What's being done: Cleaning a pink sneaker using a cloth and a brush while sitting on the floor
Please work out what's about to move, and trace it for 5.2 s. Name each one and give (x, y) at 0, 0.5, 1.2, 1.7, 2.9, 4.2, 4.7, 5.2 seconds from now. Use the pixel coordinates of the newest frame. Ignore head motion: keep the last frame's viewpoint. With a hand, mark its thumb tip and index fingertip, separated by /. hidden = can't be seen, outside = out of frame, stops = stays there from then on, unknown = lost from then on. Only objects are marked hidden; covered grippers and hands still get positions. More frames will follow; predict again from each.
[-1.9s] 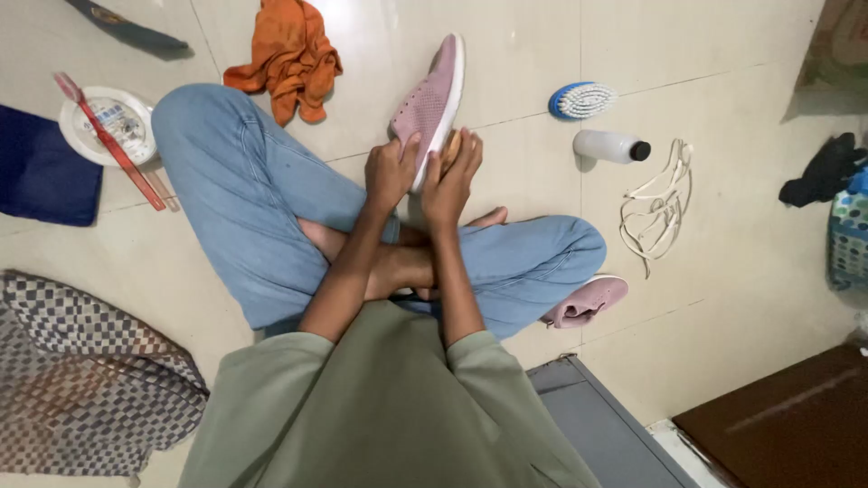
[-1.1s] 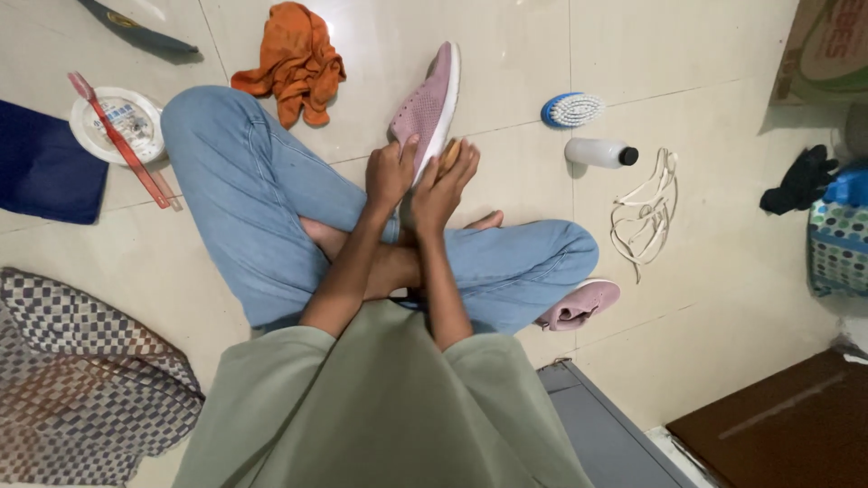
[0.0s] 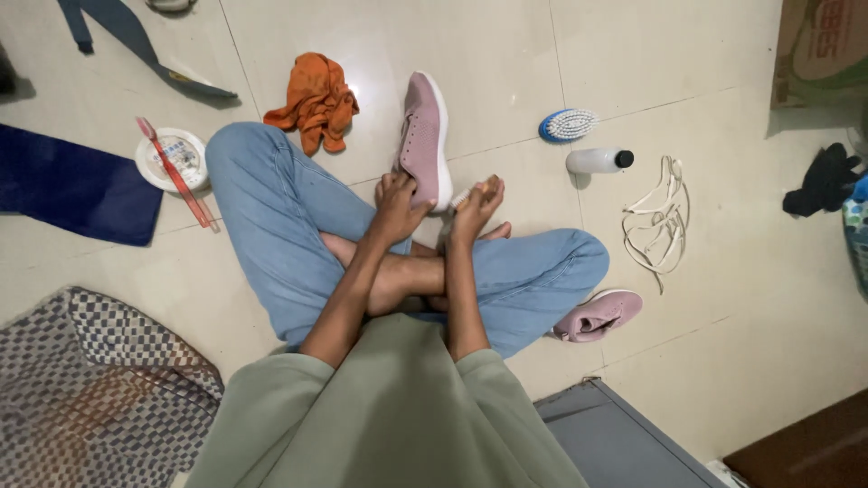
pink sneaker: (425, 138) (425, 159) (428, 167) (427, 160) (422, 169) (400, 177) (396, 178) (403, 181)
wooden scrub brush: (475, 198) (506, 191) (483, 211) (445, 225) (457, 198) (425, 203) (423, 157) (429, 137)
left hand: (432, 207)/(417, 196) (429, 192)/(418, 188) (435, 190)/(421, 193) (425, 183)/(420, 195) (421, 184)/(426, 196) (383, 186)/(384, 194) (378, 191)/(379, 197) (389, 195)/(366, 213)
right hand: (479, 184)/(504, 180) (511, 196)/(529, 192) (501, 219)/(507, 196) (446, 239)/(450, 206) (449, 209)/(467, 184) (425, 209)/(420, 181) (423, 166)/(424, 140) (433, 138)/(431, 120)

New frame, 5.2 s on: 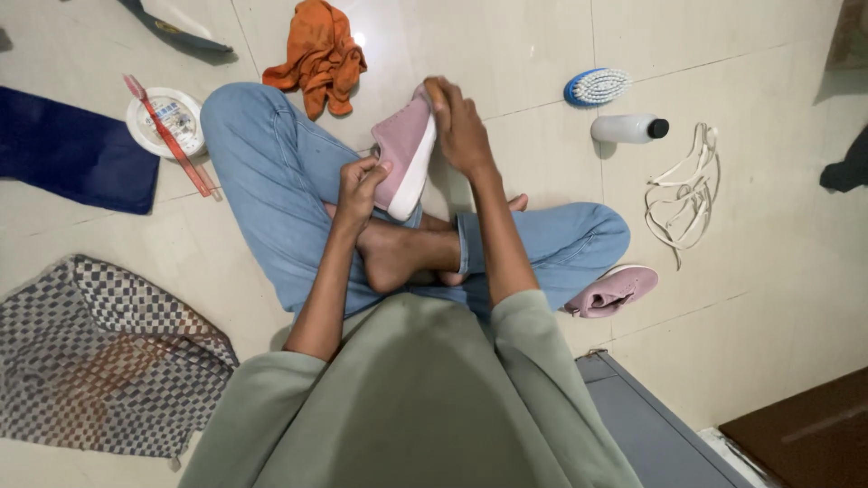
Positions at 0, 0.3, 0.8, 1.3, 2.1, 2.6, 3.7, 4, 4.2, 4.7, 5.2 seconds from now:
wooden scrub brush: (434, 100) (433, 126) (436, 77) (431, 162) (423, 114) (433, 64) (423, 161) (426, 119) (439, 80) (444, 70) (427, 168)
left hand: (389, 164)/(365, 184) (391, 165)/(366, 186) (397, 169)/(375, 188) (388, 166)/(384, 181) (379, 158)/(376, 172) (386, 158)/(365, 178) (391, 163)/(387, 178) (381, 158)/(380, 172) (390, 159)/(369, 178) (395, 162)/(373, 182) (395, 164)/(389, 180)
right hand: (439, 101)/(437, 80) (434, 136)/(438, 107) (439, 67)/(437, 68) (430, 170)/(433, 145) (422, 125)/(427, 99) (435, 53)/(434, 56) (419, 169)/(430, 139) (422, 127)/(431, 101) (438, 80)/(443, 68) (446, 58)/(445, 66) (422, 162)/(426, 138)

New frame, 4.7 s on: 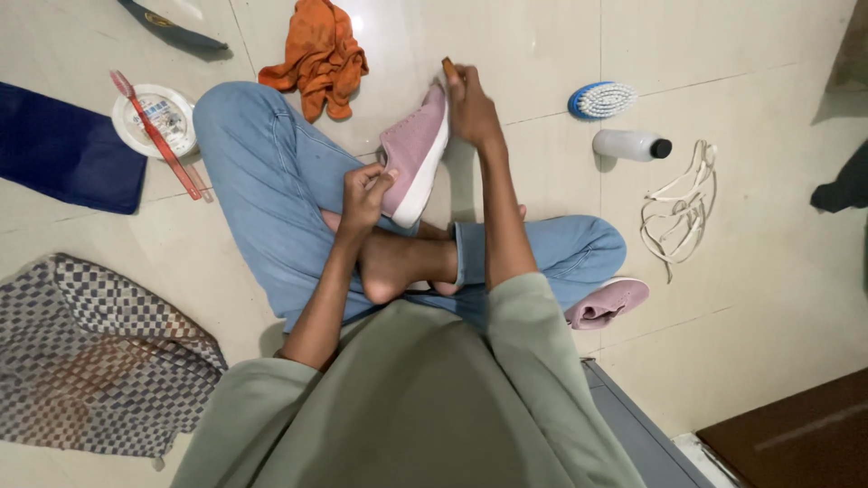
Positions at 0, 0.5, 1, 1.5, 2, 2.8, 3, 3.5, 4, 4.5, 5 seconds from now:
wooden scrub brush: (449, 79) (429, 185) (406, 208) (430, 140) (448, 75) (425, 219) (427, 220) (423, 212) (443, 178) (414, 219) (445, 127)
left hand: (395, 172)/(371, 192) (395, 172)/(388, 188) (396, 172)/(391, 188) (390, 170)/(384, 185) (400, 174)/(374, 191) (401, 171)/(399, 185) (401, 173)/(399, 186) (403, 175)/(401, 187) (405, 177)/(402, 189) (400, 175)/(398, 185) (398, 172)/(376, 192)
right hand: (453, 68)/(450, 74) (425, 180)/(429, 154) (396, 225)/(413, 194) (426, 144)/(437, 125) (450, 68)/(454, 72) (413, 233)/(431, 201) (417, 238)/(430, 205) (419, 232)/(419, 199) (440, 196)/(443, 164) (410, 246)/(406, 215) (442, 139)/(453, 110)

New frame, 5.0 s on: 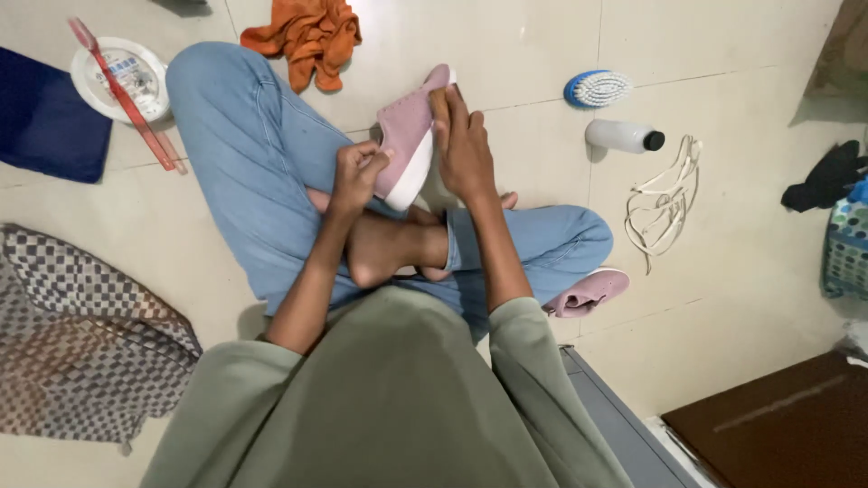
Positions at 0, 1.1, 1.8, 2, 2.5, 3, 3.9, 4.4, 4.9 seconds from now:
pink sneaker: (410, 136) (446, 97) (427, 112) (443, 117) (415, 81) (416, 82) (412, 77) (400, 72) (295, 2)
wooden scrub brush: (443, 106) (455, 135) (465, 23) (485, 78) (448, 138) (445, 110) (440, 102) (442, 152) (525, 142)
left hand: (392, 151)/(368, 171) (426, 133)/(418, 155) (434, 138)/(420, 152) (435, 143)/(423, 145) (422, 127)/(411, 150) (420, 124)/(407, 151) (417, 120)/(404, 145) (403, 105)/(395, 134) (274, 24)/(280, 66)
right hand: (441, 119)/(452, 88) (438, 139)/(466, 116) (461, 37)/(471, 3) (474, 89)/(497, 61) (436, 148)/(460, 124) (430, 116)/(453, 97) (422, 112)/(448, 93) (430, 162)/(449, 146) (529, 156)/(557, 157)

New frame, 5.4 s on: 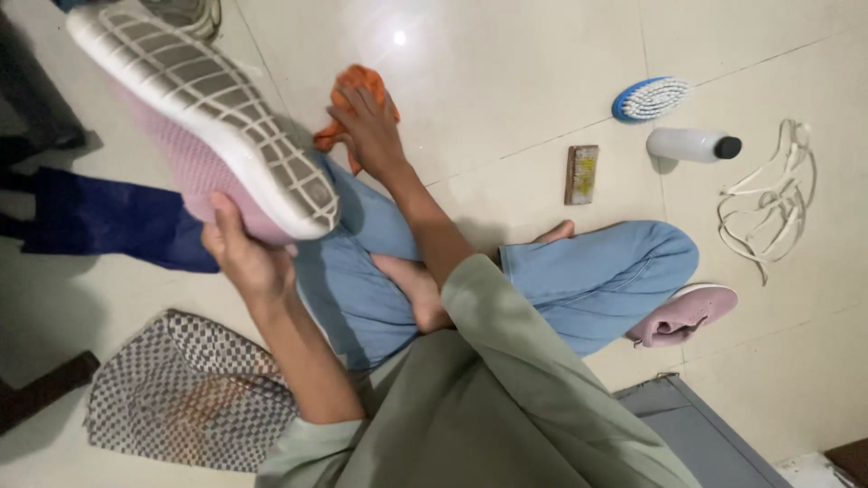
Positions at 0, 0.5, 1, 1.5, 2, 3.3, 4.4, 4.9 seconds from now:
pink sneaker: (210, 125) (291, 114) (264, 105) (267, 118) (399, 122) (431, 148) (424, 141) (416, 146)
wooden scrub brush: (582, 175) (582, 175) (582, 175) (582, 175) (582, 175) (491, 207) (452, 174) (445, 221)
orange cloth: (358, 108) (538, 160) (454, 90) (520, 128) (713, 246) (709, 230) stops
left hand: (213, 202)/(225, 186) (275, 168)/(294, 178) (264, 158)/(278, 156) (261, 177)/(284, 176) (389, 166)/(385, 177) (428, 180)/(427, 189) (431, 178)/(437, 185) (418, 176)/(429, 187)
right hand: (334, 128)/(330, 104) (523, 164)/(551, 137) (416, 94)/(432, 55) (532, 93)/(530, 115) (742, 229)/(749, 225) (469, 219)/(487, 201) (445, 183)/(460, 151) (439, 232)/(453, 197)

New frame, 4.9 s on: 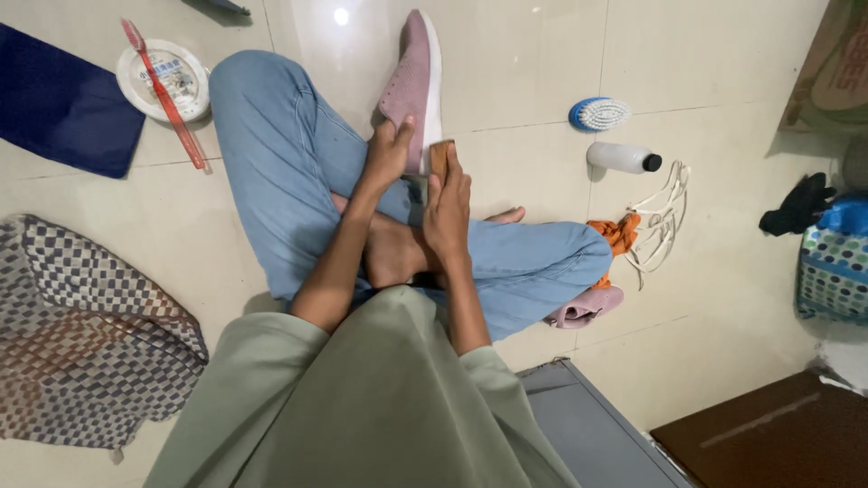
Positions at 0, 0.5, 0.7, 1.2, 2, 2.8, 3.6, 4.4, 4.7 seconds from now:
wooden scrub brush: (442, 163) (438, 59) (432, 23) (441, 61) (447, 64) (442, 32) (434, 7) stops
left hand: (408, 120)/(413, 136) (415, 122)/(407, 150) (420, 125)/(402, 154) (424, 127)/(416, 148) (427, 130)/(418, 148) (426, 131)/(410, 156) stops
right hand: (433, 173)/(452, 142) (434, 73)/(447, 39) (432, 22)/(438, 1) (438, 71)/(451, 39) (442, 71)/(457, 43) (444, 37)/(450, 15) (439, 16)/outside (437, 25)/(445, 2) (436, 24)/outside

